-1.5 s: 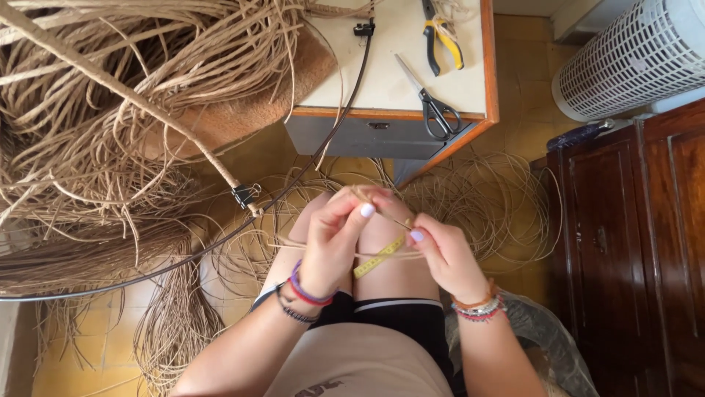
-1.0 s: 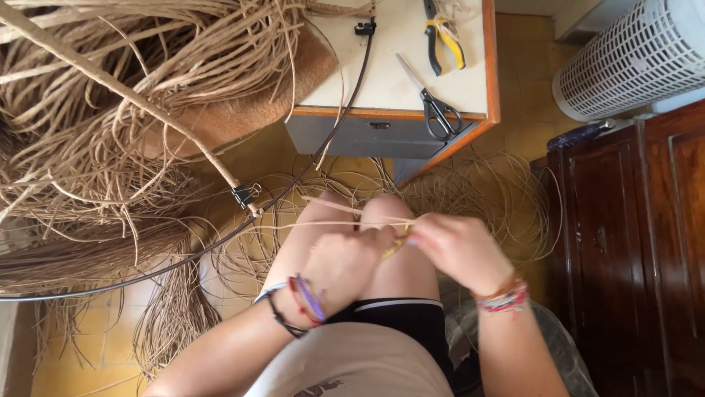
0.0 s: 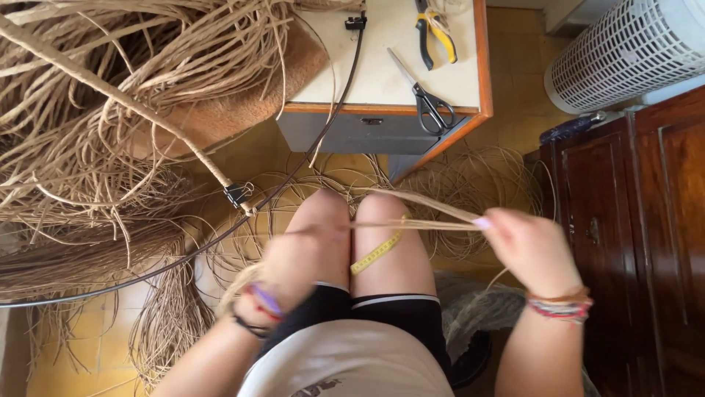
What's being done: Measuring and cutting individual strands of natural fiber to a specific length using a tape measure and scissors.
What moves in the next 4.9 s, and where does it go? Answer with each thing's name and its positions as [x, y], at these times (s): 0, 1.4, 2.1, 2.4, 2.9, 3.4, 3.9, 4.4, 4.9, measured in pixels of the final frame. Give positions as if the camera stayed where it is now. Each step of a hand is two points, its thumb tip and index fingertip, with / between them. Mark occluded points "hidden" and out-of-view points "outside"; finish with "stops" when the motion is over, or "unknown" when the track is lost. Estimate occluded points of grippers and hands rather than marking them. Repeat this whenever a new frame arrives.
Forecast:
small bunch of long tan fiber strands: [413, 223] [413, 220] [415, 218] [408, 227] [410, 218] [418, 230] [394, 234] [381, 230] [403, 237]
left hand: [319, 247]/[314, 246] [336, 234]/[327, 234] [341, 232]/[344, 228] [337, 269]/[329, 229] [298, 230]/[293, 225] [371, 245]/[370, 240] [388, 275]/[383, 235] [282, 229]/[284, 225] [375, 253]/[377, 246]
right hand: [483, 223]/[493, 232] [488, 203]/[493, 230] [484, 198]/[492, 229] [480, 199]/[491, 235] [523, 198]/[523, 214] [465, 206]/[474, 236] [397, 214]/[422, 242] [475, 249]/[472, 257] [428, 243]/[428, 241]

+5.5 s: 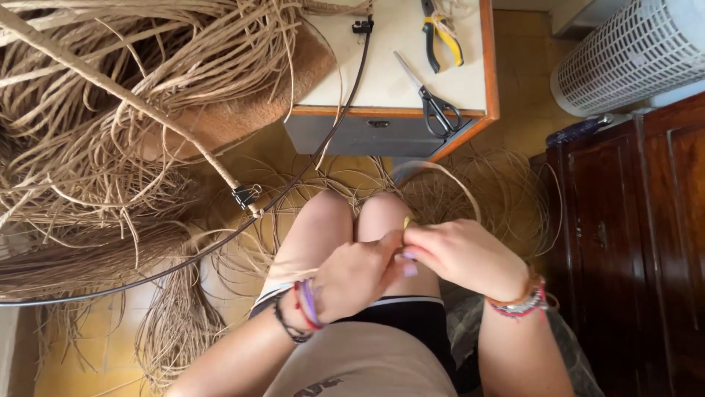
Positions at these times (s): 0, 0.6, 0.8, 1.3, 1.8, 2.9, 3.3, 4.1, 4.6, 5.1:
black-handled scissors: [428, 99] [428, 99] [428, 99] [428, 99] [428, 99] [428, 99] [428, 99] [420, 114] [412, 240] [402, 244]
small bunch of long tan fiber strands: [401, 248] [394, 246] [405, 255] [392, 262] [388, 238] [388, 243] [393, 248] [366, 201] [377, 215] [380, 228]
left hand: [405, 265]/[402, 242] [367, 272]/[367, 218] [391, 271]/[383, 260] [407, 270]/[395, 248] [318, 256]/[325, 247] [344, 257]/[341, 261] [383, 265]/[386, 249] [361, 211]/[363, 213] [365, 228]/[369, 219] [372, 242]/[386, 255]
right hand: [414, 250]/[405, 248] [427, 254]/[433, 251] [434, 255]/[416, 250] [411, 260]/[396, 248] [451, 241]/[442, 237] [443, 244]/[424, 224] [417, 246]/[399, 232] [434, 145]/[439, 120] [413, 276]/[393, 264] [402, 280]/[389, 275]

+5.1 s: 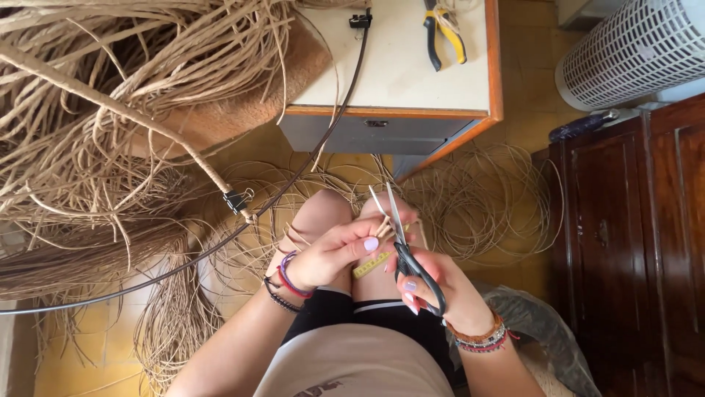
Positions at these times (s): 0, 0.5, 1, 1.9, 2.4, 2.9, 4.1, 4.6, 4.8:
black-handled scissors: [403, 249] [395, 240] [392, 230] [427, 90] [425, 83] stops
yellow tape measure: [372, 264] [372, 264] [372, 264] [372, 264] [372, 264] hidden [473, 237] [605, 327] [586, 334]
small bunch of long tan fiber strands: [381, 228] [378, 220] [373, 211] [378, 197] [397, 201] [437, 233] [481, 207] stops
left hand: [372, 242]/[388, 256] [370, 235]/[383, 246] [365, 226]/[397, 206] [375, 210]/[368, 232] [393, 215]/[390, 237] [437, 261]/[449, 270] [430, 250]/[432, 243] [568, 325]/[582, 325] [532, 277]/[554, 272]
right hand: [403, 281]/[391, 275] [406, 261]/[387, 269] [401, 252]/[396, 267] [436, 118]/[443, 102] [423, 218]/[410, 220] [477, 224]/[460, 196] [426, 262]/[452, 220] [446, 318]/[456, 283] [512, 349]/[521, 336]

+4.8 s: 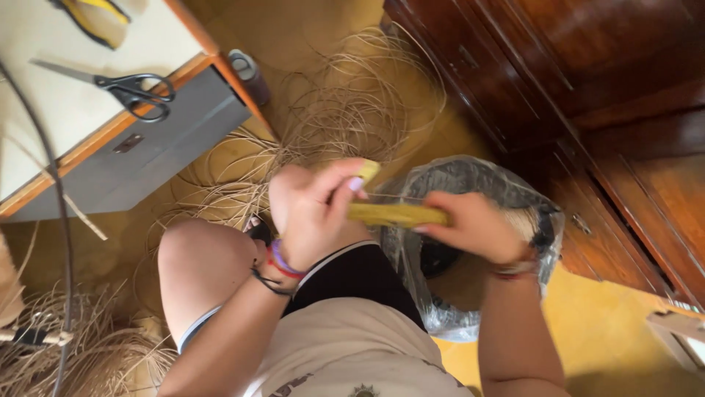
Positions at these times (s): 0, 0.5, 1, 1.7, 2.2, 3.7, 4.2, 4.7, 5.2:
yellow tape measure: [391, 213] [440, 230] [494, 248] [691, 314] [691, 314] hidden hidden hidden hidden
small bunch of long tan fiber strands: [308, 138] [308, 138] [308, 138] [428, 84] outside hidden hidden hidden hidden
left hand: [355, 181]/[366, 162] [414, 244]/[414, 194] [395, 228]/[404, 213] [422, 216]/[448, 158] [281, 131]/[316, 115] unknown
right hand: [423, 233]/[426, 215] [467, 249]/[472, 235] [408, 204]/[404, 171] [399, 104]/[410, 79] outside outside/[104, 43] [375, 78]/[425, 86] outside/[188, 53] unknown

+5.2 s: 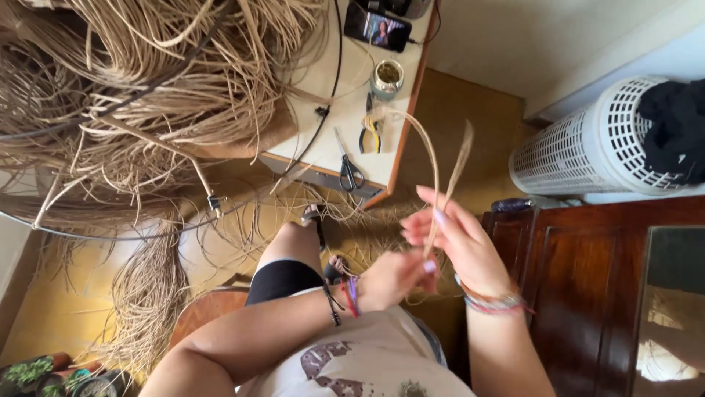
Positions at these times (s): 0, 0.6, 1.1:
small bunch of long tan fiber strands: [434, 226] [385, 222] [369, 220]
left hand: [439, 268]/[430, 275] [362, 197]/[379, 204] [360, 234]/[367, 231]
right hand: [439, 214]/[419, 190] [416, 242]/[396, 247] [396, 231]/[383, 235]

